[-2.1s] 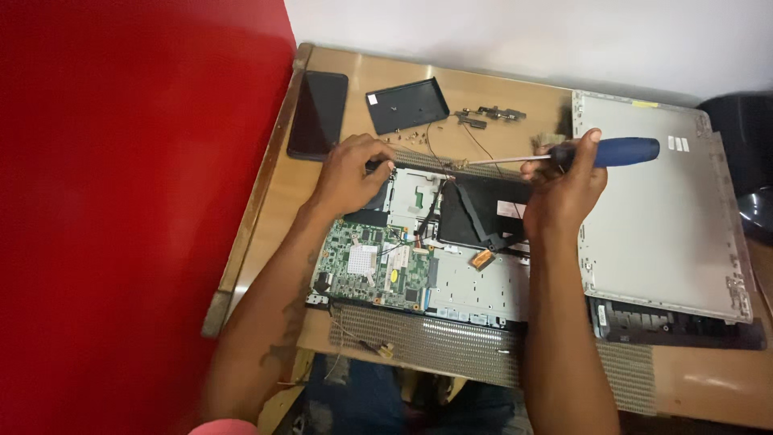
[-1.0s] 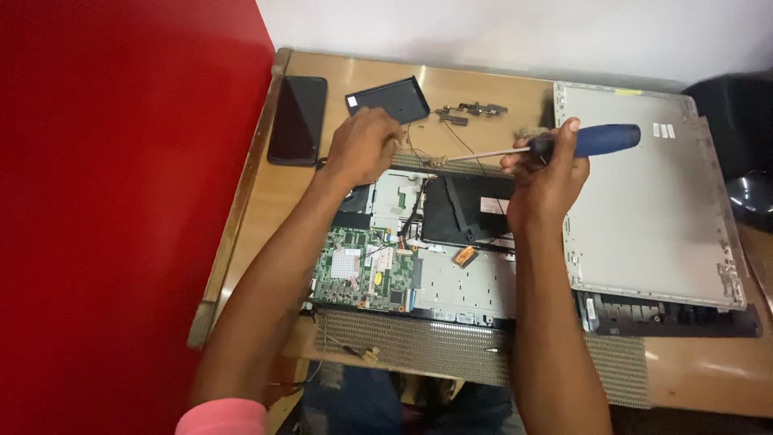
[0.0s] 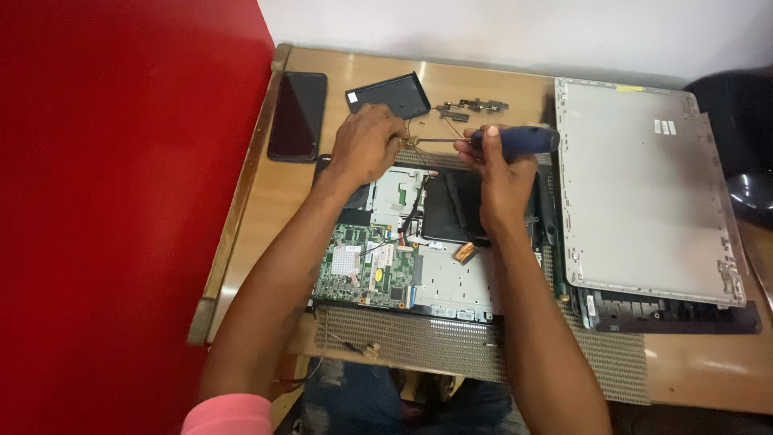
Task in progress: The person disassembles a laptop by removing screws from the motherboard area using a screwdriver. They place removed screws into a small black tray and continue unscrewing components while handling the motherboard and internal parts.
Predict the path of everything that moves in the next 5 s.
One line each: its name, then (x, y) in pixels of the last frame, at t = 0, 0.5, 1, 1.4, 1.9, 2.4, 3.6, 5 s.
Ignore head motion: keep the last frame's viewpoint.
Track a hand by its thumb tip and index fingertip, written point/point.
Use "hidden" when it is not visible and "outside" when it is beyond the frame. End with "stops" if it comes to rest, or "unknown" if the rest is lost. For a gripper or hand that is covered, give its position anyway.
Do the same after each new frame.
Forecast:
blue-handled screwdriver: (481, 140) (490, 138) (491, 137) (495, 139) (503, 147) (423, 161) (423, 172) (395, 169)
tiny metal screw: hidden hidden hidden hidden hidden (329, 219) (333, 230) (341, 242)
left hand: (397, 139)/(401, 141) (392, 134)/(402, 131) (396, 143)/(402, 138) (395, 140)/(399, 135) (368, 159)/(372, 153) (321, 225)/(329, 217) (328, 231)/(329, 226) (323, 270)/(342, 249)
right hand: (492, 127)/(481, 130) (504, 125)/(492, 128) (508, 123)/(493, 126) (513, 123)/(497, 129) (528, 123)/(502, 139) (428, 129)/(412, 156) (434, 144)/(418, 165) (387, 150)/(381, 176)

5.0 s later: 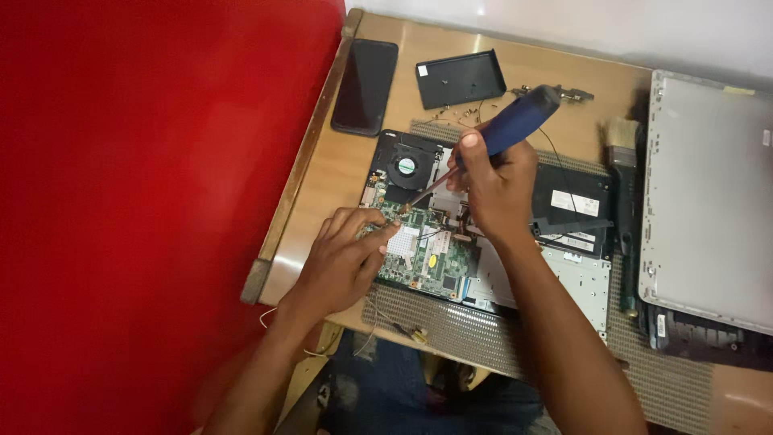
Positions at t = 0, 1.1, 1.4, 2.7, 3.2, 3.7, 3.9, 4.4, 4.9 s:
blue-handled screwdriver: (473, 153) (473, 152) (472, 153) (486, 156) (489, 155) (491, 153) (488, 155) (495, 151) (494, 152)
tiny metal screw: (399, 222) (399, 216) (400, 218) (399, 210) (394, 207) (397, 209) (396, 208) (391, 203) (391, 205)
left hand: (378, 249)/(398, 229) (379, 249)/(399, 231) (382, 249)/(397, 232) (400, 210)/(398, 209) (393, 210)/(393, 205) (392, 210)/(396, 207) (394, 207)/(396, 204) (385, 205)/(391, 201) (386, 207)/(392, 204)
right hand: (470, 132)/(456, 159) (462, 139)/(456, 154) (466, 136)/(455, 154) (491, 130)/(471, 153) (503, 127)/(476, 155) (509, 125)/(479, 154) (501, 127)/(476, 155) (517, 123)/(487, 149) (515, 125)/(489, 146)

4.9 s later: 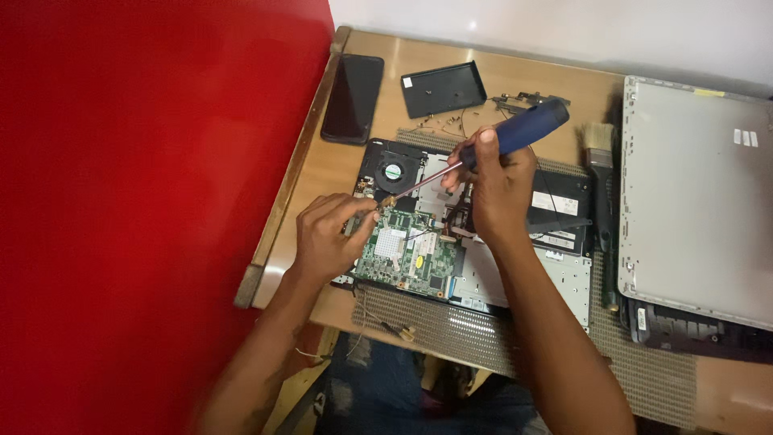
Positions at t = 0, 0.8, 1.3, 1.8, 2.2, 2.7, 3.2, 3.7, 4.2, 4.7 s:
blue-handled screwdriver: (471, 155) (471, 155) (473, 152) (473, 154) (472, 156) (474, 153) (474, 156) (472, 161) (459, 167) (460, 154)
left hand: (373, 210)/(379, 207) (373, 209)/(377, 204) (366, 206)/(370, 200) (368, 209)/(366, 195) (369, 206)/(368, 199) (368, 205)/(371, 201) (371, 205)/(375, 199) (377, 214)/(383, 207) (365, 212)/(381, 207) (380, 224)/(370, 216)
right hand: (489, 128)/(467, 149) (487, 129)/(465, 150) (502, 125)/(469, 147) (494, 129)/(468, 148) (495, 131)/(470, 144) (497, 128)/(468, 143) (492, 134)/(471, 145) (484, 137)/(472, 147) (446, 156)/(446, 163) (458, 129)/(451, 152)

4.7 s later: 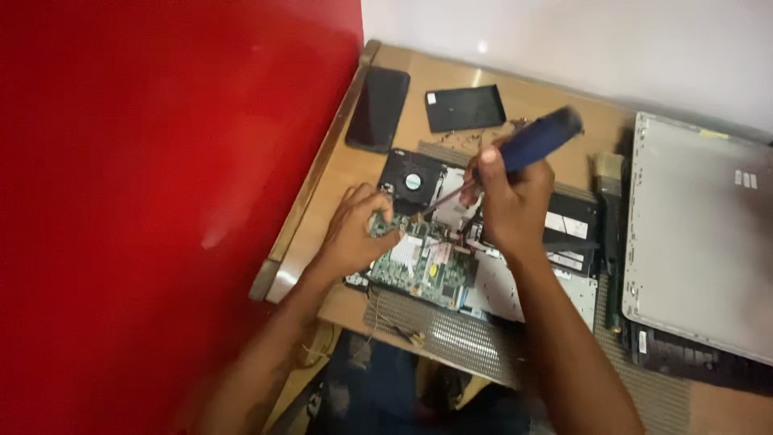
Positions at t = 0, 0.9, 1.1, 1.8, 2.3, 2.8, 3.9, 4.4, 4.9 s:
blue-handled screwdriver: (488, 170) (462, 163) (463, 165) (469, 161) (457, 164) (455, 165) (427, 171) (420, 171) (404, 181)
left hand: (396, 231)/(387, 223) (396, 236)/(390, 224) (396, 234)/(392, 227) (392, 258)/(399, 238) (391, 259)/(400, 238) (392, 259)/(399, 238) (393, 259)/(400, 238) (392, 256)/(401, 232) (389, 260)/(397, 237)
right hand: (490, 147)/(478, 168) (453, 147)/(447, 163) (454, 148)/(451, 163) (464, 143)/(456, 159) (446, 150)/(445, 166) (445, 149)/(443, 165) (411, 172)/(441, 144) (443, 149)/(436, 113) (401, 145)/(421, 125)

